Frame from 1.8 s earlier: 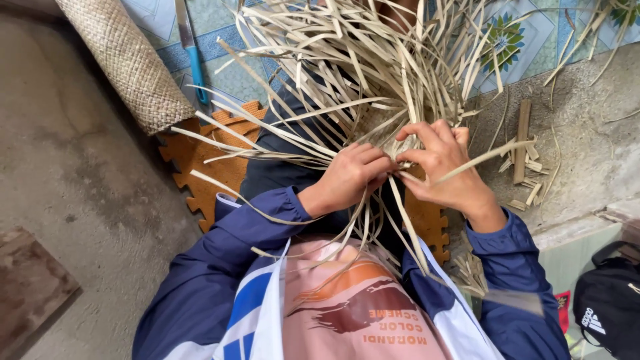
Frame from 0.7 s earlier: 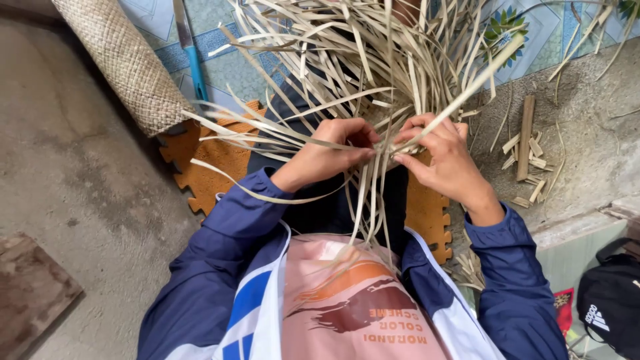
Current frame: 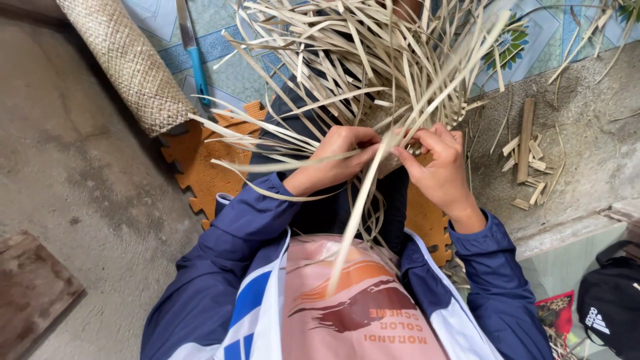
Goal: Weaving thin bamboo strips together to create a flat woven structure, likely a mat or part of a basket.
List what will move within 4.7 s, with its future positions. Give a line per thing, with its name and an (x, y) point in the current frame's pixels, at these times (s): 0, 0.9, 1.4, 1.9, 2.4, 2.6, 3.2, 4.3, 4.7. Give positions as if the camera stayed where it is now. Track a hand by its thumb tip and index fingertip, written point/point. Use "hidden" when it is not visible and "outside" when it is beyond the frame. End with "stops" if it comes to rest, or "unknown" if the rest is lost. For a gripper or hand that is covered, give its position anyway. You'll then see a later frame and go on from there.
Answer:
left hand: (379, 150)/(380, 153) (373, 147)/(386, 147) (387, 157)/(379, 139) (392, 163)/(385, 135) (395, 160)/(397, 114) (394, 156)/(395, 105) (384, 151)/(381, 129) (382, 151)/(370, 154) (376, 150)/(369, 153)
right hand: (393, 151)/(403, 141) (399, 157)/(392, 159) (398, 159)/(397, 162) (399, 159)/(394, 158) (397, 166)/(392, 166) (395, 163)/(396, 160) (392, 160)/(389, 163) (388, 159)/(394, 163) (448, 155)/(416, 164)

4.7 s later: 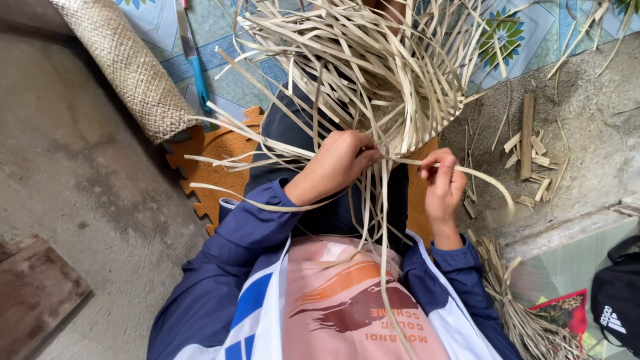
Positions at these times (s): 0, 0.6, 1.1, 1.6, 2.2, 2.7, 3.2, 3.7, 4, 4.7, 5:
partly woven bamboo strip piece: (392, 98) (396, 96) (392, 97) (391, 100) (391, 100) (391, 100) (396, 99) (389, 103) (389, 108) (390, 111) (392, 113)
left hand: (379, 152)/(372, 155) (380, 160)/(381, 159) (376, 151)/(379, 157) (377, 151)/(372, 157) (386, 159)/(379, 161) (387, 163)/(381, 162) (392, 168)/(384, 167) (379, 163)/(376, 168) (379, 166)/(374, 169) (388, 173)/(379, 175) (388, 170)/(377, 176)
right hand: (454, 156)/(421, 166) (385, 153)/(390, 145) (382, 159)/(382, 159) (390, 166)/(382, 160) (397, 151)/(389, 156) (391, 154)/(396, 137) (392, 166)/(396, 155) (382, 172)/(386, 175) (394, 174)/(388, 172) (375, 170)/(399, 154) (372, 200)/(419, 143)

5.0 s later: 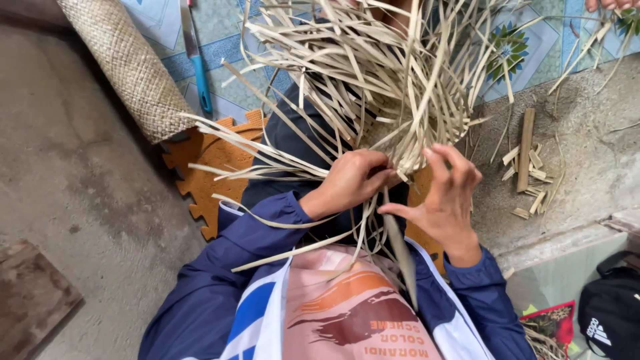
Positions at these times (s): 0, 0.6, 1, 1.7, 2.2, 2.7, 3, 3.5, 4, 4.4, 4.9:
left hand: (389, 172)/(378, 178) (390, 176)/(381, 174) (392, 178)/(387, 176) (381, 164)/(385, 157) (385, 163)/(381, 145) (386, 166)/(381, 149) (391, 169)/(386, 154) (391, 172)/(389, 154) (394, 175)/(392, 155) (389, 178)/(385, 169) (391, 178)/(378, 181)
right hand: (373, 202)/(423, 146) (385, 191)/(390, 194) (390, 190)/(398, 174) (385, 155)/(394, 154) (400, 177)/(384, 176) (390, 181)/(390, 178) (398, 177)/(395, 178) (404, 165)/(404, 164) (386, 185)/(383, 189) (393, 173)/(404, 163) (395, 172)/(402, 168)

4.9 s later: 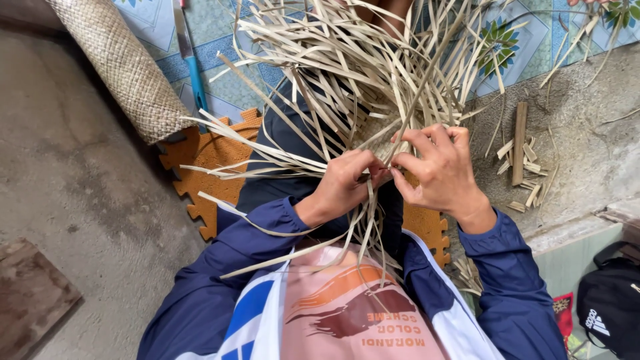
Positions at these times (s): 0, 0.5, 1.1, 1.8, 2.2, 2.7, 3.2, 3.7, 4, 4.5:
left hand: (388, 172)/(374, 175) (383, 167)/(378, 168) (386, 172)/(373, 172) (149, 111)/(114, 104) (378, 157)/(377, 145) (379, 163)/(376, 162) (387, 166)/(384, 168) (382, 152)/(384, 157) (388, 156)/(384, 160) (391, 162)/(387, 163)
right hand: (392, 166)/(399, 162) (388, 171)/(394, 164) (345, 209)/(345, 202) (385, 168)/(380, 160) (380, 162)/(379, 165) (389, 164)/(382, 160) (384, 161)/(389, 154) (390, 170)/(383, 170) (390, 169)/(384, 171) (395, 152)/(395, 152)

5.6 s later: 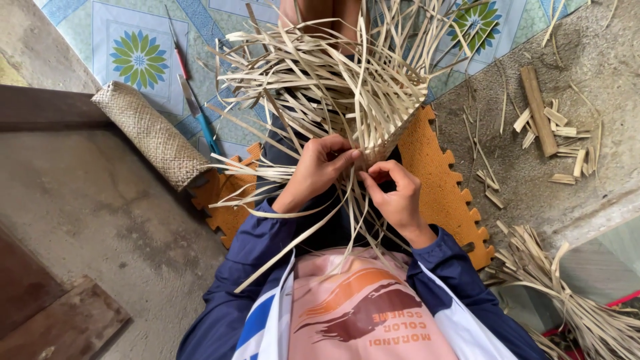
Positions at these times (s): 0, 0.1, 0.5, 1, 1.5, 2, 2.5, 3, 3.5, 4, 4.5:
partly woven bamboo strip piece: (360, 108) (360, 106) (361, 101) (367, 101) (359, 98) (357, 96) (355, 94) (354, 88) (362, 93) (364, 103) (365, 107)
left hand: (360, 153)/(357, 159) (360, 156)/(357, 159) (360, 155)/(358, 152) (359, 151)/(357, 151) (353, 151)/(354, 144) (354, 150)/(357, 140) (359, 153)/(362, 134) (358, 149)/(363, 131) (360, 160)/(369, 141) (365, 159)/(370, 150) (367, 163)/(369, 152)
right hand: (360, 172)/(370, 174) (361, 171)/(370, 173) (357, 176)/(363, 173) (363, 153)/(373, 137) (367, 145)/(365, 142) (365, 145)/(364, 140) (365, 143)/(367, 142) (368, 138)/(369, 138) (370, 147)/(371, 143) (378, 147)/(381, 147) (370, 166)/(373, 154)

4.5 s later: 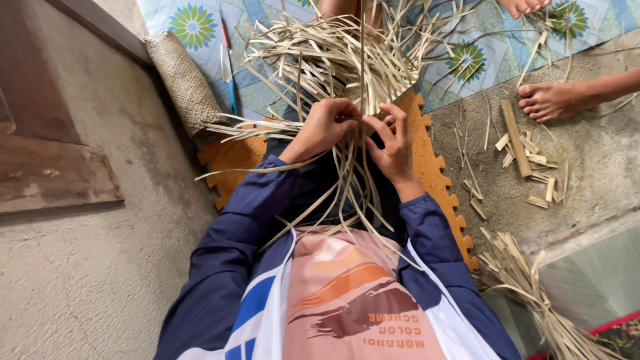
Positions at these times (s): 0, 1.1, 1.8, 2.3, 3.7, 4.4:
partly woven bamboo strip piece: (358, 78) (352, 89) (347, 88) (348, 71) (341, 88) (354, 87)
left hand: (357, 127)/(360, 118) (327, 129)/(313, 129) (296, 139)/(293, 123) (316, 112)/(317, 103) (320, 114)/(329, 117) (330, 117)/(331, 116)
right hand: (360, 130)/(362, 114) (348, 171)/(347, 173) (364, 205)/(348, 197) (312, 208)/(323, 199) (503, 185)/(521, 185) (415, 98)/(411, 97)

